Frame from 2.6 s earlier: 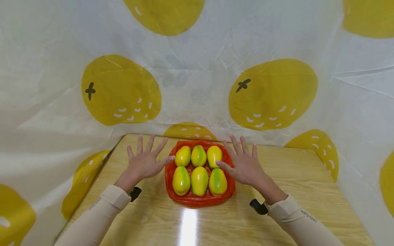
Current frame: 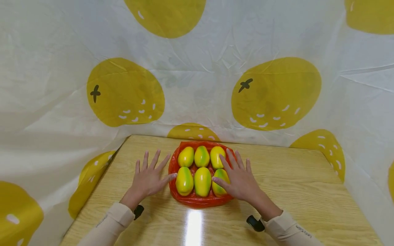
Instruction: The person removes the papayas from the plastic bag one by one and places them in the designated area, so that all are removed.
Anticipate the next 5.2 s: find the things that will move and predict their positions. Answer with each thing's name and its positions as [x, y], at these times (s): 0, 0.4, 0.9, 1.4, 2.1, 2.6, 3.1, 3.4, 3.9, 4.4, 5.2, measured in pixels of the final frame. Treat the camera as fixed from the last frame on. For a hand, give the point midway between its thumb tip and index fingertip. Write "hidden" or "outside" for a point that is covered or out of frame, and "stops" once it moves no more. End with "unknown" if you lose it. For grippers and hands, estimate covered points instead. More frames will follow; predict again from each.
yellow-green papaya: [220, 182] [220, 182] [220, 182] [220, 182] [220, 182] [220, 182] [220, 182] [220, 182] [219, 184] [219, 182] [226, 177]
right hand: [221, 168] [220, 170] [220, 173] [218, 175] unknown

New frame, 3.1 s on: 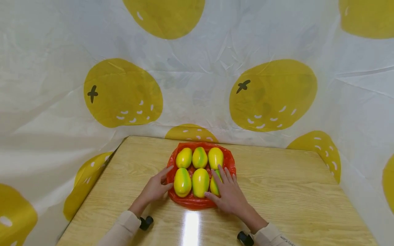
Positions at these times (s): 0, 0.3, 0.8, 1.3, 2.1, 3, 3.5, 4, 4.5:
yellow-green papaya: [215, 184] [215, 184] [217, 184] [217, 182] [224, 177] [235, 173] [240, 171] [244, 169] [249, 166]
right hand: [212, 181] [213, 182] [216, 184] [218, 182] [225, 175] [235, 172] [241, 169] [245, 167] [250, 166]

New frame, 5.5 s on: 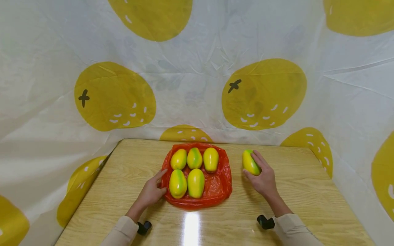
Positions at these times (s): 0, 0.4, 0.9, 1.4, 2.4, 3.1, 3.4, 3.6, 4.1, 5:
yellow-green papaya: [251, 163] [255, 161] [258, 160] [262, 158] [271, 157] [277, 157] [280, 157] [282, 158] [286, 158] [294, 160]
right hand: [252, 163] [256, 162] [260, 160] [264, 158] [274, 157] [280, 157] [282, 157] [285, 157] [288, 157] [296, 159]

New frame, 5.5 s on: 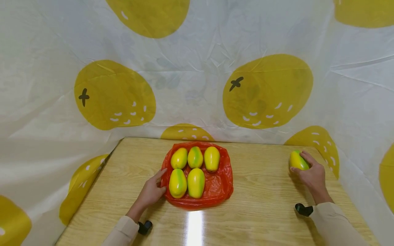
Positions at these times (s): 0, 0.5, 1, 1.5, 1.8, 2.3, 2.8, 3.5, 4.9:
right hand: [302, 160] [302, 161] [302, 161] [303, 161] [304, 162] [304, 160] [300, 158] [277, 163] [240, 178]

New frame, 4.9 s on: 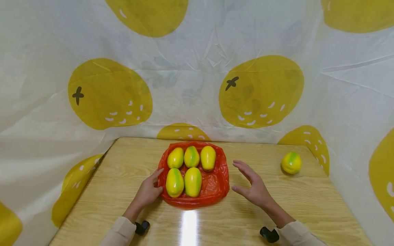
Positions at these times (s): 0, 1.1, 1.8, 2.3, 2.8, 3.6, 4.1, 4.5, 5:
yellow-green papaya: [193, 182] [193, 182] [193, 182] [193, 182] [192, 181] [194, 182] [200, 180] [205, 178] [212, 174]
right hand: [237, 175] [208, 182] [198, 183] [193, 183] [192, 182] [198, 184] [204, 181] [209, 180] [216, 175]

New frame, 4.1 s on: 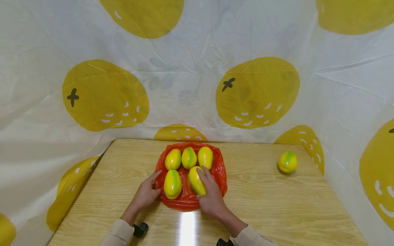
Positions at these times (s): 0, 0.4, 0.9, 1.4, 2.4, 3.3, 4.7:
yellow-green papaya: [198, 180] [203, 179] [210, 174] [216, 170] [230, 165] [242, 159] [255, 156]
right hand: [202, 182] [207, 180] [214, 176] [220, 172] [235, 166] [245, 161] [260, 158]

